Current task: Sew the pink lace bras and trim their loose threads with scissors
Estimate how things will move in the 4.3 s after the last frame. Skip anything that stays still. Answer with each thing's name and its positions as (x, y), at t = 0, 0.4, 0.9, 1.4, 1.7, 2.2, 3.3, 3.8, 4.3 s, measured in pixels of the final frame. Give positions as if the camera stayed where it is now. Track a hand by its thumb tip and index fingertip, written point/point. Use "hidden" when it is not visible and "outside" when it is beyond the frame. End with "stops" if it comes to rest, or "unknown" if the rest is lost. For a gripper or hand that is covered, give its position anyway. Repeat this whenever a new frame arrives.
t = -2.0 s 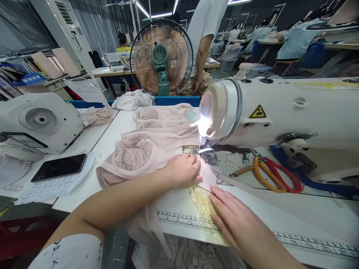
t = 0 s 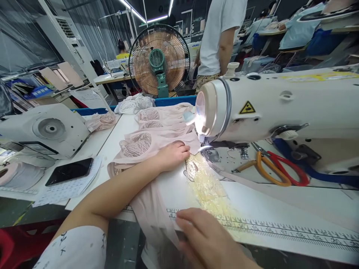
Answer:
pink lace bra: (145, 157) (146, 162) (138, 183) (154, 171) (154, 165) (152, 158) (151, 160) (158, 146) (162, 145)
left hand: (184, 156)/(189, 155) (132, 167)/(140, 157) (130, 151)/(127, 162) (174, 151)/(176, 150) (189, 142)/(185, 144) (186, 140)/(184, 143) (196, 173)/(198, 173) (184, 166)/(184, 171) unknown
right hand: (181, 236)/(175, 218) (151, 227)/(154, 221) (210, 250)/(205, 250) (210, 181)/(211, 186) (197, 187)/(196, 181) outside (200, 200)/(197, 183) (199, 200)/(203, 193) (206, 201)/(207, 193)

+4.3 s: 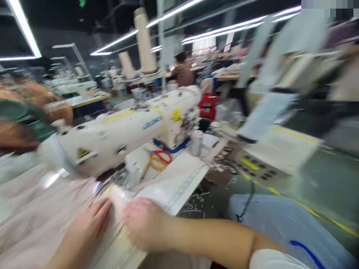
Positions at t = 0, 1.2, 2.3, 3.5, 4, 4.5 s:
pink lace bra: (48, 224) (41, 246) (47, 238) (47, 229) (47, 199) (47, 199)
right hand: (128, 236)/(130, 225) (133, 236)/(130, 217) (122, 224)/(124, 206) unknown

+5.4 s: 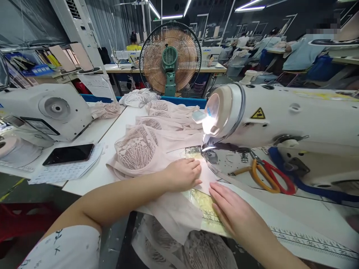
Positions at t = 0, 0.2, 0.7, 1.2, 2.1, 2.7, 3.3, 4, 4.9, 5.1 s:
pink lace bra: (151, 161) (151, 159) (151, 156) (152, 158) (151, 153) (151, 155) (154, 166) (153, 167) (157, 156) (154, 155)
left hand: (201, 182)/(200, 167) (203, 178)/(200, 163) (201, 173)/(199, 160) (194, 175)/(201, 172) (189, 160)/(198, 161) (179, 151)/(184, 148) (129, 153)/(135, 149) (186, 150)/(187, 149) (191, 177)/(200, 169) (190, 177)/(199, 170)
right hand: (213, 202)/(207, 190) (215, 206)/(210, 191) (209, 197)/(206, 184) (205, 191)/(199, 180) (208, 191)/(200, 186) (171, 221)/(175, 204) (211, 212)/(193, 204) (200, 178)/(198, 177) (243, 191)/(236, 195) outside

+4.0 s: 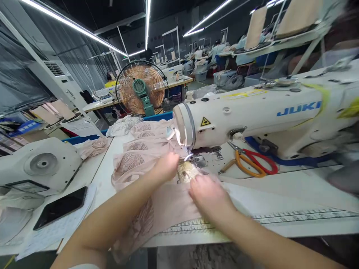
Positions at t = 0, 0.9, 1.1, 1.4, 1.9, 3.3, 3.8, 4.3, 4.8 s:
pink lace bra: (149, 193) (147, 181) (147, 181) (144, 184) (141, 181) (144, 175) (145, 172) (143, 171) (141, 167)
left hand: (174, 164)/(176, 163) (186, 191)/(193, 179) (186, 191)/(193, 180) (186, 193)/(192, 181) (188, 194)/(192, 182) (193, 186)/(191, 174) (190, 181)/(189, 170) (188, 189)/(194, 184) (182, 177)/(187, 173)
right hand: (195, 188)/(194, 188) (223, 191)/(223, 196) (308, 63)/(296, 85) (254, 60)/(254, 79) (328, 65)/(299, 82) (200, 217)/(192, 194) (196, 211)/(190, 189) (198, 201)/(194, 184) (192, 195)/(191, 178)

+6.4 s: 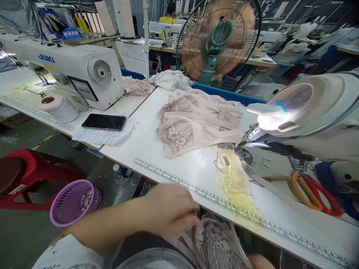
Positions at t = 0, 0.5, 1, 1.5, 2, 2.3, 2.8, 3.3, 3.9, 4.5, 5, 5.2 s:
pink lace bra: (216, 243) (222, 229) (187, 146) (184, 145) (184, 142) (183, 142) (185, 142) (186, 138) (185, 137) (186, 137) (195, 148) (189, 158)
left hand: (197, 216)/(197, 205) (213, 217)/(212, 199) (183, 119)/(182, 109) (231, 166)/(231, 157) (241, 165)/(233, 150) (241, 161)/(232, 148) (222, 166)/(235, 164) (219, 155)/(229, 159) (220, 150)/(226, 154) (214, 146)/(215, 144) (177, 125)/(174, 122) (184, 120)/(174, 125)

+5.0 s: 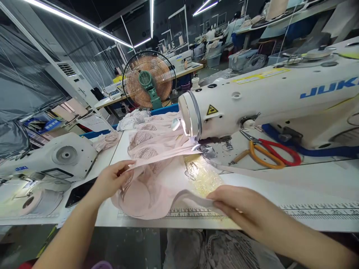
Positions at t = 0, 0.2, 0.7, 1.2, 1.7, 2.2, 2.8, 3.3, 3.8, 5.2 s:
pink lace bra: (149, 183) (150, 193) (158, 175) (151, 167) (152, 168) (151, 168) (151, 167) (151, 165) (150, 162) (151, 152)
left hand: (132, 170)/(134, 165) (137, 161)/(133, 168) (190, 150)/(187, 150) (197, 168)/(200, 170) (195, 173)/(197, 166) (196, 168)/(197, 163) (197, 167)/(199, 162) (196, 162)/(194, 161) (194, 172)/(199, 167) (159, 189)/(156, 174)
right hand: (216, 200)/(207, 206) (216, 186)/(212, 191) (203, 187)/(198, 184) (199, 189)/(192, 185) (211, 205)/(204, 188) (210, 198)/(205, 180) (210, 196)/(205, 178) (207, 186)/(203, 172) (203, 182)/(201, 169) unknown

